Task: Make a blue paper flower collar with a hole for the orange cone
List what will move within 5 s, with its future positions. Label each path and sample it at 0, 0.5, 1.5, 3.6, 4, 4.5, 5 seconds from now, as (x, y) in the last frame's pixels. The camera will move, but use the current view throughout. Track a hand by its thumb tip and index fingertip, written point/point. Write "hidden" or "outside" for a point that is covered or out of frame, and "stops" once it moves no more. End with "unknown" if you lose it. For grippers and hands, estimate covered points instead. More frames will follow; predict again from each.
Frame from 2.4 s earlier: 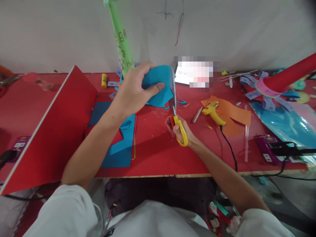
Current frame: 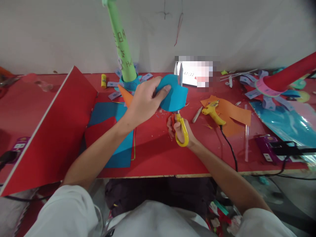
blue paper flower cutout: (172, 93) (172, 90) (163, 79) (164, 116) (154, 116) (169, 115) (172, 115)
scissors with yellow and red handles: (178, 115) (180, 115) (179, 113) (170, 110) stops
left hand: (174, 84)/(162, 97) (172, 81)/(164, 94) (166, 69)/(149, 85) (166, 99)/(160, 106) (151, 102)/(150, 105) (158, 109)/(152, 109) (170, 124)/(169, 104)
right hand: (176, 123)/(173, 126) (180, 119)/(171, 124) (181, 122)/(167, 125) (172, 118)/(163, 104) (154, 131)/(158, 105) (166, 118)/(169, 117) (167, 118)/(170, 113)

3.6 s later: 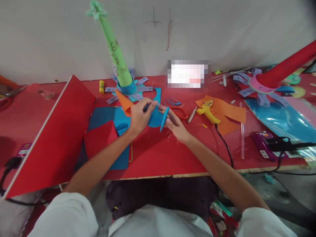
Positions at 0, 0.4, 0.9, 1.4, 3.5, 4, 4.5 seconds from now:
blue paper flower cutout: (158, 118) (149, 119) (164, 117) (166, 117) (162, 113) (163, 113) (169, 106)
orange paper cone: (125, 103) (125, 103) (125, 103) (125, 103) hidden (135, 104) (136, 100)
left hand: (158, 102)/(155, 109) (144, 105)/(145, 109) (152, 112)/(148, 112) (165, 126)/(163, 107) unknown
right hand: (165, 120)/(157, 107) (149, 133)/(153, 108) (161, 120)/(165, 119) (162, 120)/(166, 115) (172, 109)/(174, 113) (173, 109)/(175, 113) (181, 103)/(186, 112)

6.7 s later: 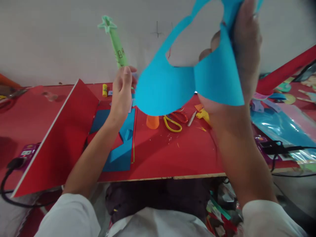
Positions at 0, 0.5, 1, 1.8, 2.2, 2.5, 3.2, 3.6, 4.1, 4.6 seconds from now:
blue paper flower cutout: (179, 94) (150, 98) (152, 122) (151, 129) (149, 131) (148, 133) stops
orange paper cone: (153, 121) (153, 121) (153, 121) (153, 121) (147, 111) (147, 110) (150, 113) stops
left hand: (127, 69)/(135, 77) (107, 83)/(128, 82) unknown

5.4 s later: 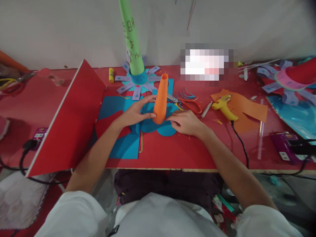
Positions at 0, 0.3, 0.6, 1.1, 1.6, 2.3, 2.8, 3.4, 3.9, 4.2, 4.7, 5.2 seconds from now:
blue paper flower cutout: (159, 121) (159, 121) (165, 119) (164, 121) (164, 121) (164, 121) (164, 121) (158, 107) (140, 92) (138, 91) stops
orange paper cone: (161, 101) (166, 99) (177, 100) (195, 94) (194, 94) (193, 94) (191, 95) (192, 95) (182, 102) (180, 105) (182, 100) (180, 85)
left hand: (158, 118)/(160, 98) (165, 118)/(165, 103) (163, 124)/(165, 107) (155, 112)/(152, 101) (148, 103)/(148, 102) (135, 91)/(131, 87) (159, 122)/(161, 101) (147, 104)/(148, 93) (134, 91)/(132, 79) (180, 108)/(199, 107) (174, 99)/(195, 84) (171, 83)/(192, 63)
right hand: (172, 121)/(165, 122) (169, 114)/(166, 103) (173, 108)/(173, 99) (208, 91)/(192, 84) (205, 90)/(187, 85) (203, 90)/(189, 89) (200, 91)/(190, 91) (201, 90)/(191, 91) (189, 94)/(184, 93) (185, 99)/(183, 95) (193, 93)/(186, 95) (187, 99)/(192, 98)

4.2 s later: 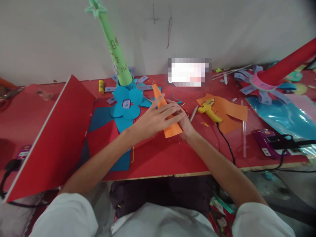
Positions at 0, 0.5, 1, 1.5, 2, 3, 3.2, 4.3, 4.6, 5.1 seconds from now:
scissors with yellow and red handles: (158, 110) (158, 110) (158, 110) (158, 110) (164, 111) (150, 113) (159, 110) (153, 118) stops
orange paper cone: (166, 113) (168, 108) (165, 94) (151, 88) (122, 67) (108, 56) (115, 41) (112, 37) stops
left hand: (165, 116)/(183, 114) (161, 108)/(177, 93) (154, 95)/(169, 77) (161, 87)/(157, 80) (134, 65)/(128, 53) (117, 47)/(117, 54) (118, 22)/(125, 40) (114, 15)/(124, 32) (113, 20)/(123, 32) (114, 21)/(124, 31)
right hand: (169, 108)/(168, 104) (176, 102)/(172, 103) (172, 107)/(177, 105) (170, 110)/(171, 109) (174, 119)/(173, 110) (171, 121)/(168, 126) (178, 118)/(166, 127) (164, 134)/(164, 135) (163, 133)/(165, 135) (161, 133)/(166, 135)

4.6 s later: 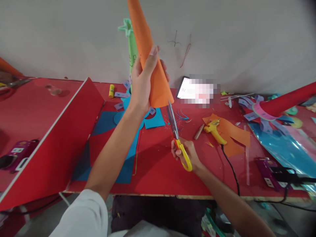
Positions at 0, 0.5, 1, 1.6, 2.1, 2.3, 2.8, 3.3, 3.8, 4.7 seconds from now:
orange paper cone: (150, 58) (150, 58) (145, 58) (149, 58) (150, 58) (151, 55) (144, 53) (150, 54) (151, 54) (145, 55)
left hand: (155, 44)/(160, 54) (155, 45)/(160, 53) (149, 42)/(153, 56) (161, 40)/(157, 58) (159, 39)/(157, 57) (157, 44)/(161, 48) (153, 42)/(150, 43) (161, 46)/(154, 48) (165, 48)/(159, 48) (158, 45)/(150, 53)
right hand: (175, 150)/(173, 150) (172, 149)/(174, 150) (177, 151)/(171, 148) (173, 151)/(172, 151) (168, 148)/(173, 150) (174, 147)/(174, 148) (179, 151)/(172, 148) (177, 152)/(173, 150) stops

